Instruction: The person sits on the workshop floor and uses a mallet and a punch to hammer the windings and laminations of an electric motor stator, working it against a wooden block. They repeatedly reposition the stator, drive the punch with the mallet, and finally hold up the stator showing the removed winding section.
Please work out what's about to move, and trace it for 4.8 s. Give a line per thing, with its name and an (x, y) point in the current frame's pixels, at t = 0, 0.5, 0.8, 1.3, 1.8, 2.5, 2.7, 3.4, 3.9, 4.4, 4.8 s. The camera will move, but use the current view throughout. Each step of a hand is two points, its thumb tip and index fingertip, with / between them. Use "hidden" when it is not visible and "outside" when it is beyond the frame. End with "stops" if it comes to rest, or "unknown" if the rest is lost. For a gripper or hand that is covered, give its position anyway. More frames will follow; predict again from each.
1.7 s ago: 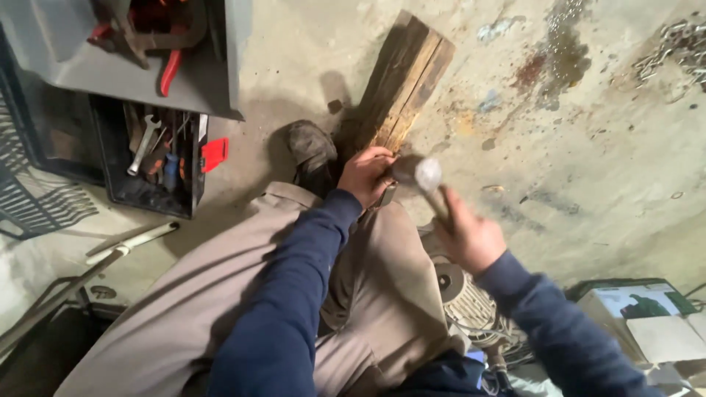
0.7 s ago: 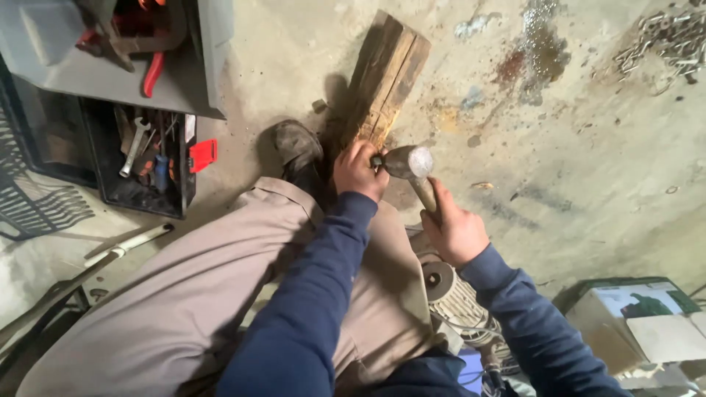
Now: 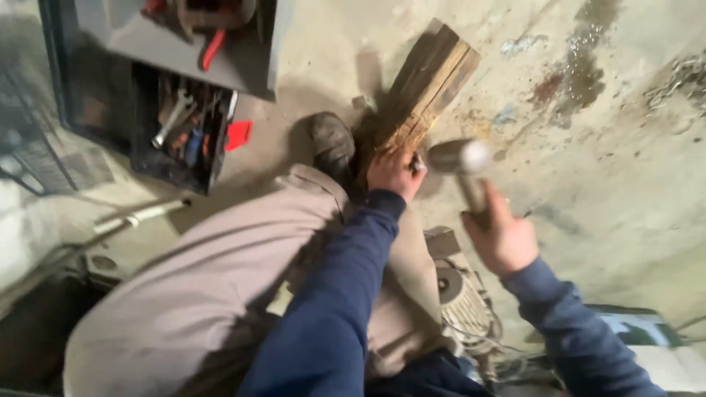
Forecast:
wooden-handled steel mallet: (468, 180) (509, 173) (450, 184) (618, 204) (468, 188) (475, 190) stops
steel punch (chisel): (415, 165) (410, 164) (408, 162) (400, 174) (365, 165) (357, 153) (370, 148) (392, 159) (398, 158) (403, 160) (415, 170)
left hand: (419, 158)/(409, 153) (414, 160)/(403, 150) (415, 166)/(406, 155) (417, 164)/(405, 166) (382, 152)/(380, 151) (378, 143)/(376, 148) (391, 144)/(382, 143) (400, 167)/(407, 156) (407, 165)/(413, 155) (412, 167)/(417, 155) (427, 169)/(426, 161)
right hand: (465, 212)/(485, 175) (497, 221)/(523, 186) (446, 233)/(453, 210) (589, 216)/(591, 198) (446, 202)/(474, 186) (373, 200)/(412, 178) (363, 205)/(399, 179) (381, 196)/(410, 173) stops

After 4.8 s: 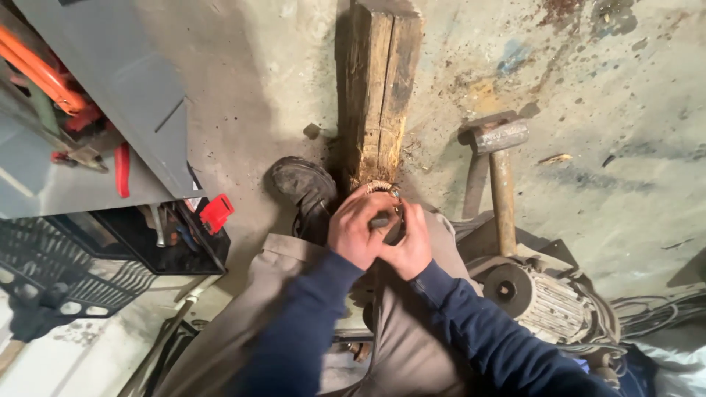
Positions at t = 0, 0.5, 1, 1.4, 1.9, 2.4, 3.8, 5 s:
wooden-handled steel mallet: (501, 170) (501, 170) (493, 174) (490, 166) (425, 211) (483, 198) (478, 167) (467, 167)
steel punch (chisel): (379, 222) (379, 208) (378, 205) (377, 195) (380, 190) (385, 191) (358, 210) (349, 204)
left hand: (395, 215)/(391, 204) (396, 198)/(382, 202) (389, 197)/(377, 197) (387, 190)/(372, 186) (391, 194)/(376, 182) (389, 190)/(378, 184) (373, 201)/(365, 199) (358, 208)/(363, 191)
right hand: (369, 243)/(395, 198) (373, 247)/(401, 200) (468, 193)/(495, 168) (480, 203)/(485, 189) (441, 271)/(453, 236) (484, 269)/(496, 246) (468, 194)/(470, 194) (355, 242)/(402, 200)

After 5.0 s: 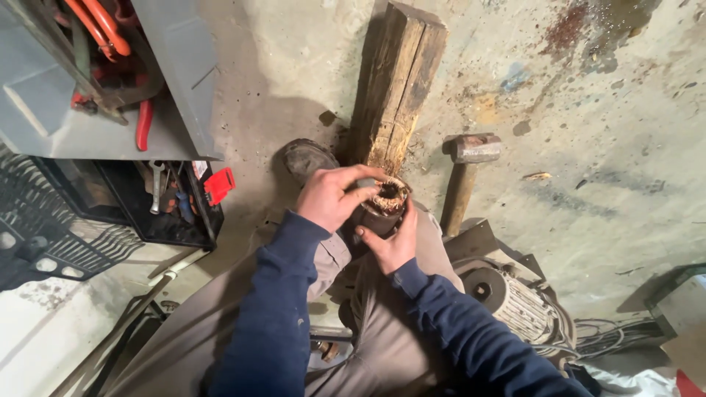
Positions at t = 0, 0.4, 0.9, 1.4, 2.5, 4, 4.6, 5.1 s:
steel punch (chisel): (365, 184) (379, 190) (367, 178) (377, 184) (363, 182) (379, 184) (383, 196) (377, 195)
left hand: (374, 188)/(379, 173) (385, 198)/(394, 182) (372, 184)/(381, 169) (381, 184)/(383, 173) (379, 183)/(375, 175) (380, 192)/(385, 174) (404, 189)/(385, 191) (390, 184)/(381, 182)
right hand: (359, 230)/(407, 193) (356, 230)/(407, 192) (359, 229)/(401, 189) (359, 230)/(400, 191) (361, 233)/(404, 194) (356, 234)/(399, 194) (360, 226)/(394, 195) (453, 196)/(477, 181)

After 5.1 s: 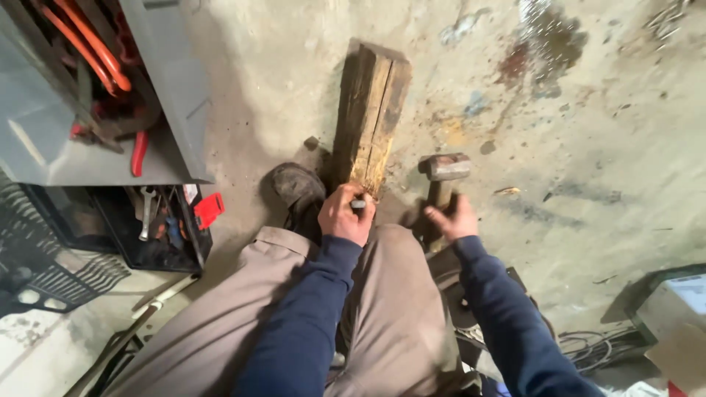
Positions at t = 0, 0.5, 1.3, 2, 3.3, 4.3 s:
wooden-handled steel mallet: (445, 186) (450, 190) (389, 203) (691, 173) (540, 116) (464, 198)
steel punch (chisel): (357, 204) (360, 191) (358, 188) (360, 192) (364, 188) (353, 199)
left hand: (368, 194)/(360, 192) (370, 190)/(360, 180) (369, 184)/(354, 172) (366, 192)/(356, 189) (371, 190)/(355, 178) (362, 192)/(355, 188)
right hand: (428, 210)/(450, 196) (459, 240)/(476, 197) (408, 250)/(410, 217) (580, 228)/(625, 176) (516, 196)/(527, 171) (454, 233)/(469, 216)

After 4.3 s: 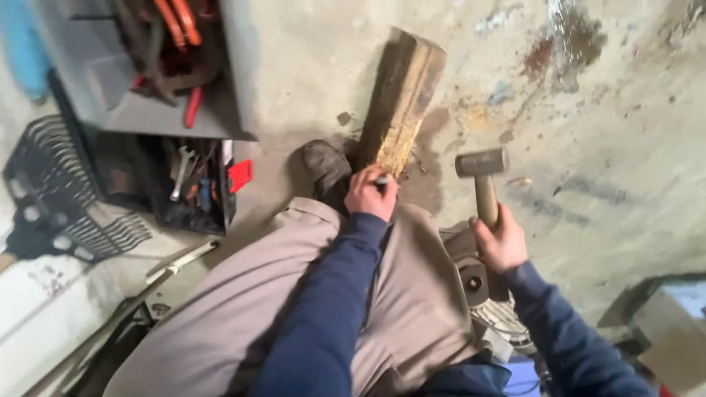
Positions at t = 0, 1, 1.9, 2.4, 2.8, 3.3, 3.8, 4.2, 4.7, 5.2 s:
wooden-handled steel mallet: (484, 189) (471, 176) stops
steel punch (chisel): (381, 182) (360, 188) (378, 175) (380, 160) (373, 150) (383, 153) (374, 168) (379, 172) (392, 170) (381, 180)
left hand: (390, 176)/(383, 172) (372, 187)/(362, 194) (375, 179)/(388, 162) (383, 166)/(387, 154) (377, 156)/(370, 142) (381, 155)/(380, 146) (380, 171)/(384, 156) (377, 175)/(383, 161) (393, 172)/(392, 161) (392, 178)/(386, 172)
right hand: (475, 219)/(490, 204) (378, 220)/(417, 180) (373, 226)/(411, 178) (373, 223)/(410, 176) (373, 223)/(409, 176) (375, 223)/(408, 178) (376, 223)/(415, 174) (375, 219)/(415, 173) (378, 221)/(413, 172) (389, 241)/(413, 178)

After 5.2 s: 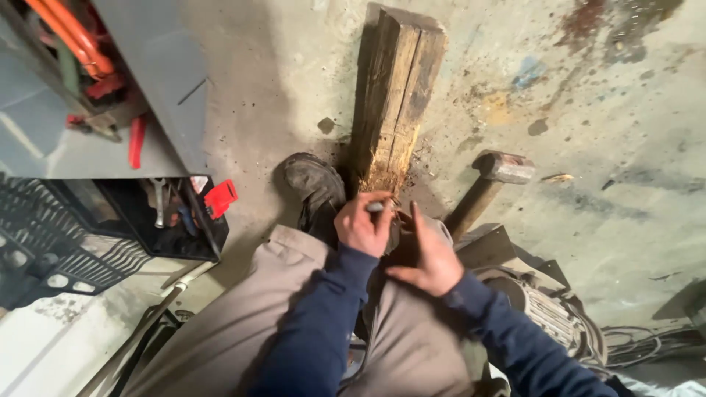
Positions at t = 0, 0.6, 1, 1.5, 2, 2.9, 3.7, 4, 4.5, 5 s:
wooden-handled steel mallet: (489, 186) (514, 189) (440, 238) (459, 247) (420, 234) (458, 226) (413, 243) outside (459, 263) (487, 192)
steel punch (chisel): (376, 206) (374, 200) (383, 201) (386, 202) (390, 202) (389, 205) (384, 208) (388, 206) (385, 209) (359, 218)
motor stator with copper windings: (388, 219) hidden hidden hidden hidden hidden hidden hidden hidden (377, 235)
left hand: (389, 205)/(383, 196) (385, 198)/(377, 187) (392, 199)/(382, 190) (393, 200)/(383, 190) (399, 199)/(389, 184) (397, 201)/(385, 184) (390, 200)/(389, 194) (392, 200)/(386, 193) (393, 203)/(385, 192) (374, 207)/(376, 202)
right hand: (391, 273)/(417, 202) (496, 219)/(503, 209) (438, 280)/(459, 236) (448, 279)/(458, 259) (444, 264)/(451, 240) (464, 268)/(485, 250) (444, 271)/(445, 252) (498, 356)/(498, 337) (432, 268)/(449, 255) (485, 208)/(489, 212)

